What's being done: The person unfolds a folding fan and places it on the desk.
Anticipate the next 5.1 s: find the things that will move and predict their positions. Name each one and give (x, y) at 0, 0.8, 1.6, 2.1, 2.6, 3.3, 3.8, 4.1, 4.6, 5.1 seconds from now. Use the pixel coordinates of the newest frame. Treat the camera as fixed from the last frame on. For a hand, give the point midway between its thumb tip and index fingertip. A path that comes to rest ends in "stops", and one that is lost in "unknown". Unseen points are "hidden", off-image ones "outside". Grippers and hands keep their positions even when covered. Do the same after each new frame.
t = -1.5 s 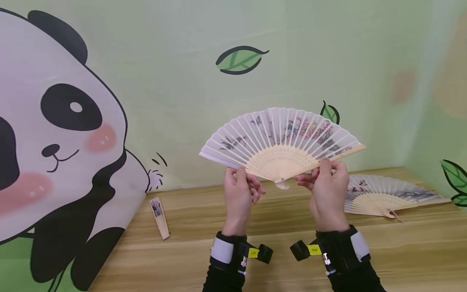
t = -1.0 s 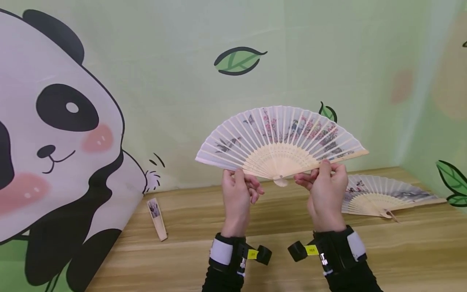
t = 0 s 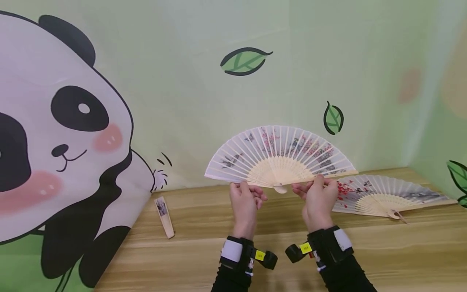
pale floral folding fan with visible ribs: (279, 157) (271, 185) (264, 196) (260, 199) (259, 202) (259, 202) (244, 197) stops
left hand: (243, 177) (241, 199) (236, 205) (236, 207) (235, 209) (234, 210) (224, 207) (213, 206) (176, 210) (164, 219)
right hand: (308, 173) (295, 192) (287, 200) (288, 202) (288, 200) (287, 198) (283, 196) (281, 194) (274, 193) (263, 195)

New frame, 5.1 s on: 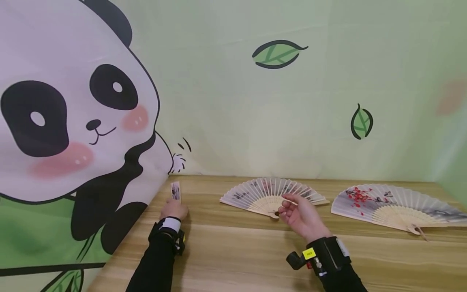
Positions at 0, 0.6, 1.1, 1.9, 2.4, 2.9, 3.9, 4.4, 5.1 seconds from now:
folding fan with birds and pink blossoms: (176, 196) (180, 203) (200, 197) (259, 188) (283, 189) (303, 187) (297, 180) (299, 179) (299, 176)
left hand: (179, 202) (182, 212) (200, 206) (250, 200) (275, 203) (296, 198) (286, 181) (286, 185) (283, 185)
right hand: (278, 192) (268, 194) (263, 195) (269, 191) (277, 191) (292, 182) (292, 177) (295, 178) (298, 177)

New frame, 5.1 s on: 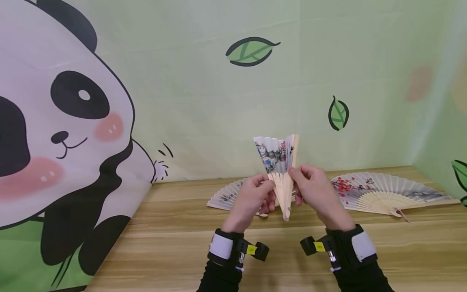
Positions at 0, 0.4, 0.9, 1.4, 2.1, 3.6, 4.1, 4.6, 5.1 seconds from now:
folding fan with birds and pink blossoms: (281, 172) (282, 172) (281, 173) (281, 169) (280, 166) (282, 161) (282, 159) (282, 157) (281, 155)
left hand: (269, 183) (270, 179) (268, 181) (265, 178) (263, 176) (260, 172) (258, 171) (258, 170) (255, 169)
right hand: (282, 173) (283, 173) (283, 174) (287, 172) (288, 170) (296, 168) (297, 167) stops

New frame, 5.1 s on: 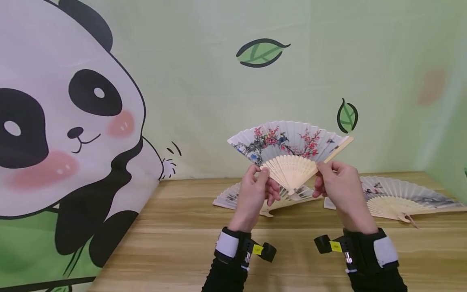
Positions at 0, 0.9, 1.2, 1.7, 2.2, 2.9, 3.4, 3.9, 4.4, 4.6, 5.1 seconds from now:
folding fan with birds and pink blossoms: (289, 156) (290, 153) (291, 151) (291, 150) (294, 147) (297, 145) (300, 141) (306, 159) (324, 194) (329, 204) (330, 229)
left hand: (263, 169) (262, 169) (261, 167) (260, 167) (260, 166) (261, 165) (262, 165) (275, 177) (264, 198) (257, 209) (253, 233)
right hand: (307, 166) (309, 163) (310, 163) (312, 161) (317, 157) (322, 156) (324, 157) (333, 172) (348, 201) (350, 211) (351, 237)

